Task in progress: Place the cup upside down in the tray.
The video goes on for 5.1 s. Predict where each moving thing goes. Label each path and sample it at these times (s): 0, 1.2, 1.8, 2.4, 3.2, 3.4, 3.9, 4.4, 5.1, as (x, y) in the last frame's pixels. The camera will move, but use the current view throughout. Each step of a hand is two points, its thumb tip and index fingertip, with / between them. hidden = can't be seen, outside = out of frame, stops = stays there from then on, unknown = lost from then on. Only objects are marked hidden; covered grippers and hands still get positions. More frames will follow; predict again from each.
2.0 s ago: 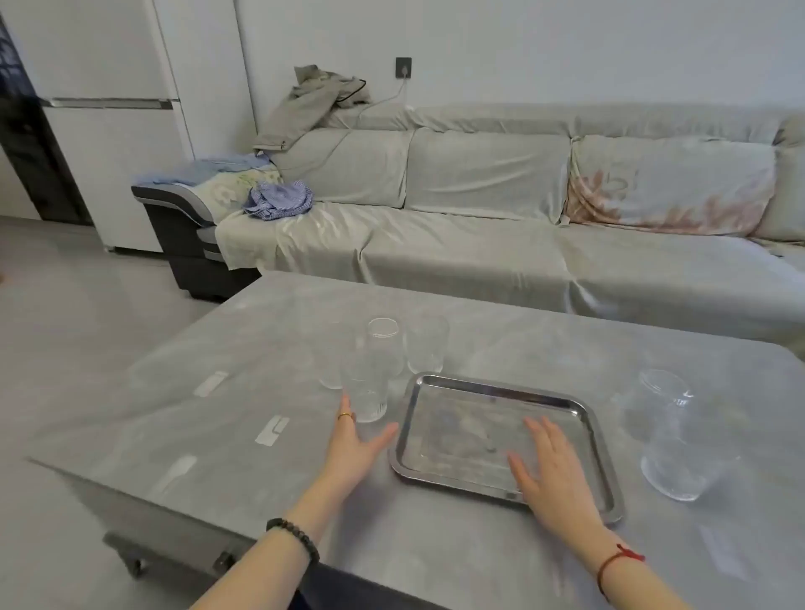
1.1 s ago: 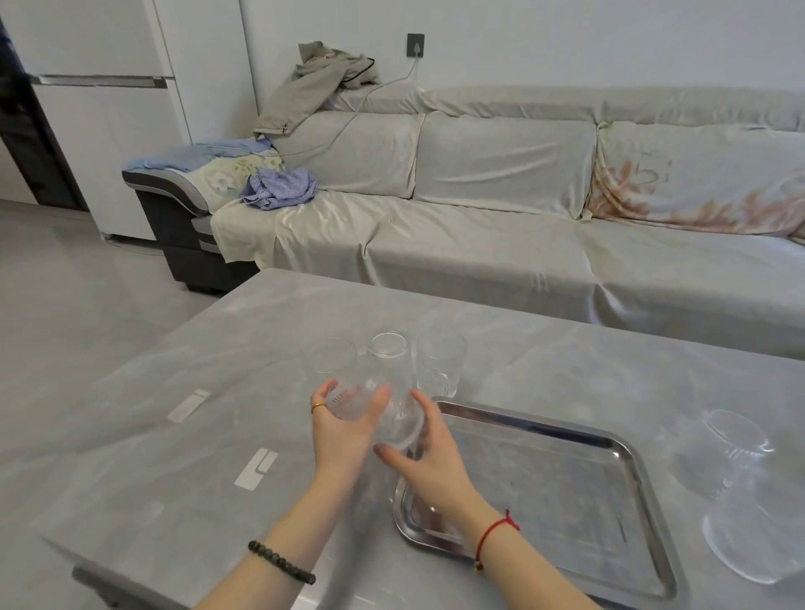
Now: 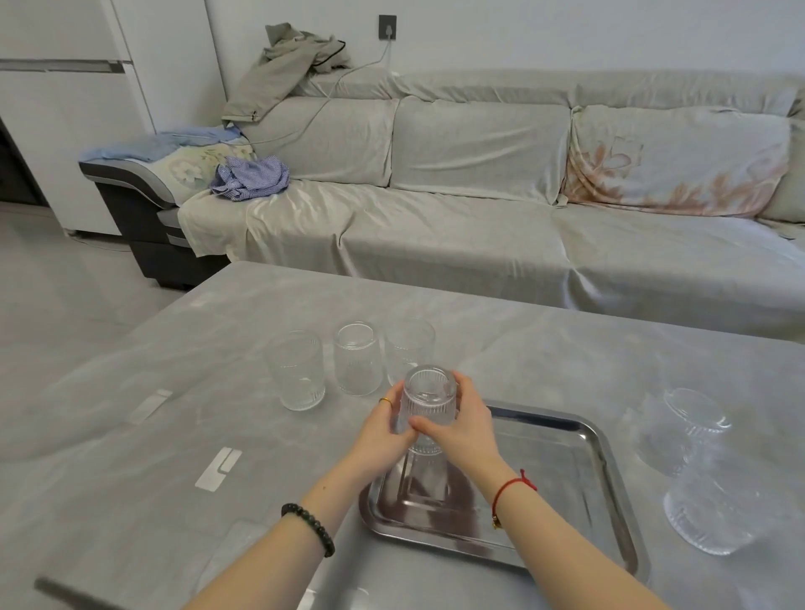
clear ribbed glass cup: (297, 370) (291, 382) (462, 443) (496, 425) stops
clear ribbed glass cup: (410, 348) (410, 348) (410, 348) (410, 348) (410, 348) (412, 353) (420, 316) (586, 398) (587, 442)
left hand: (419, 426)/(412, 381) (301, 365)/(257, 365) (414, 432)/(425, 447) (422, 548)/(374, 439) (421, 549)/(368, 439) (421, 549)/(363, 438) (422, 550)/(368, 439) stops
right hand: (407, 422)/(442, 374) (344, 459)/(359, 409) (444, 475)/(477, 421) (471, 436)/(511, 392) (430, 353)/(463, 300) (401, 357)/(427, 307) (397, 322)/(439, 266) (600, 343)/(563, 369) (585, 468)/(583, 406)

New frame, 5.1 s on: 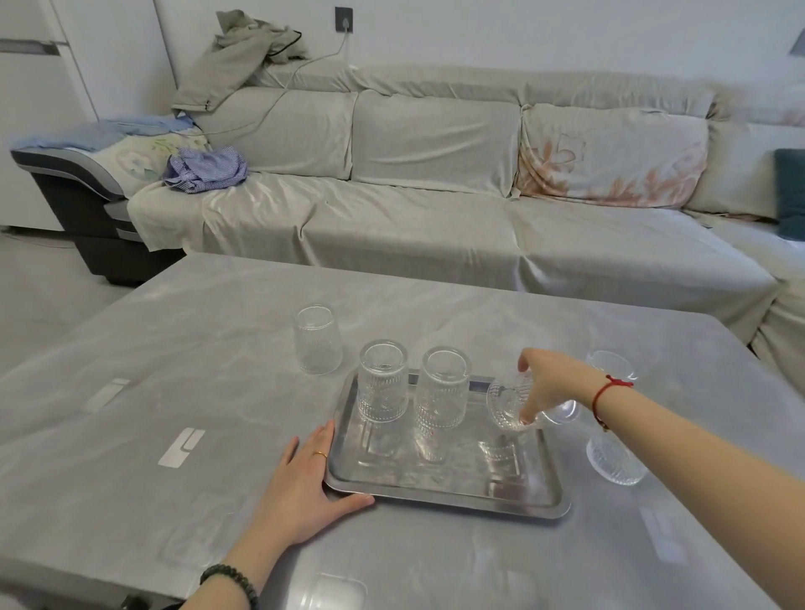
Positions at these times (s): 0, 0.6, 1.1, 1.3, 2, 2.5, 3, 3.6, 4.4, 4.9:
clear ribbed glass cup: (522, 400) (498, 393) stops
clear ribbed glass cup: (318, 338) (318, 338) (318, 338) (318, 338) (322, 385) (370, 428) stops
clear ribbed glass cup: (623, 447) (623, 447) (623, 447) (623, 447) (623, 447) (623, 447) (623, 447) (623, 447) (613, 430) (508, 443)
left hand: (376, 496)/(330, 411) (373, 494)/(330, 410) (335, 384)/(288, 353) (338, 343)/(291, 317) (344, 380)/(311, 343) (392, 439)/(365, 384) (393, 439)/(362, 383) (549, 469)/(540, 395) (661, 462)/(577, 396) (474, 417)/(502, 446)
right hand: (518, 420)/(519, 369) (487, 405)/(497, 350) (448, 483)/(442, 453) (438, 482)/(429, 454) (404, 459)/(413, 416) (354, 454)/(380, 389) (359, 454)/(383, 392) (579, 432)/(607, 393) (586, 468)/(627, 402) (494, 470)/(536, 405)

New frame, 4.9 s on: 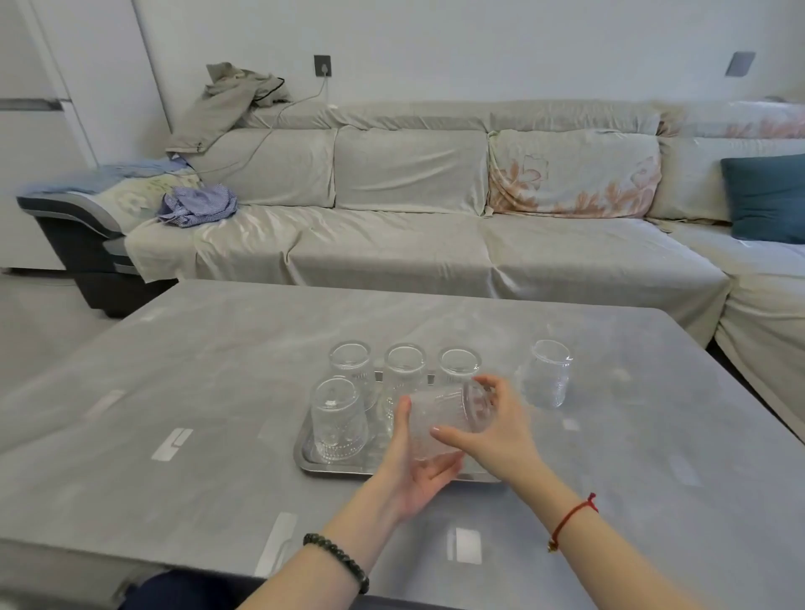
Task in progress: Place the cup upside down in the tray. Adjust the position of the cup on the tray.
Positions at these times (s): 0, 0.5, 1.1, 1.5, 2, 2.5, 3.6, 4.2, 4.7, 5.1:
clear ribbed glass cup: (449, 415) (406, 414) (395, 421) stops
clear ribbed glass cup: (546, 372) (546, 372) (546, 372) (546, 372) (550, 369) (548, 374) (452, 424) stops
left hand: (417, 393)/(446, 420) (392, 448)/(376, 396) (388, 434)/(367, 381) (448, 408)/(450, 360) (564, 380)/(544, 340) (575, 377)/(543, 355) (331, 457)/(309, 406) (352, 426)/(328, 394) (343, 344)/(331, 331) (347, 356)/(338, 338)
right hand: (432, 434)/(468, 379) (379, 423)/(411, 369) (375, 428)/(406, 373) (458, 405)/(495, 363) (545, 387)/(578, 354) (539, 391)/(556, 357) (427, 437)/(469, 393) (431, 430)/(471, 382) (463, 345)/(469, 340) (448, 350)/(460, 339)

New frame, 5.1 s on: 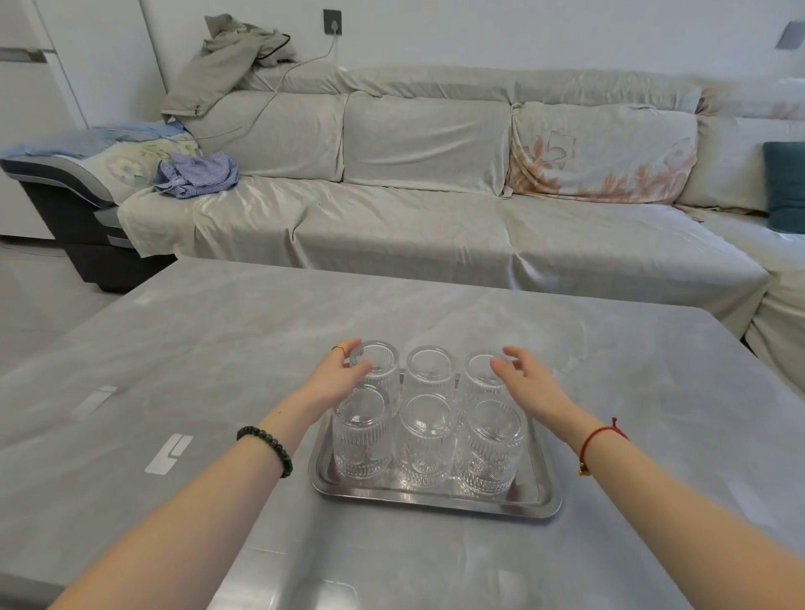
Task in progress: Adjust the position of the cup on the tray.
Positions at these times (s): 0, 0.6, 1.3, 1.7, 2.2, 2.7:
left hand: (369, 358)/(358, 336) (358, 381)/(339, 356) (369, 449)/(360, 404) (373, 450)/(361, 398) (368, 454)/(358, 403) (348, 492)/(321, 421)
right hand: (489, 358)/(499, 344) (464, 357)/(472, 331) (420, 457)/(423, 398) (421, 447)/(414, 404) (499, 362)/(505, 351) (536, 487)/(551, 451)

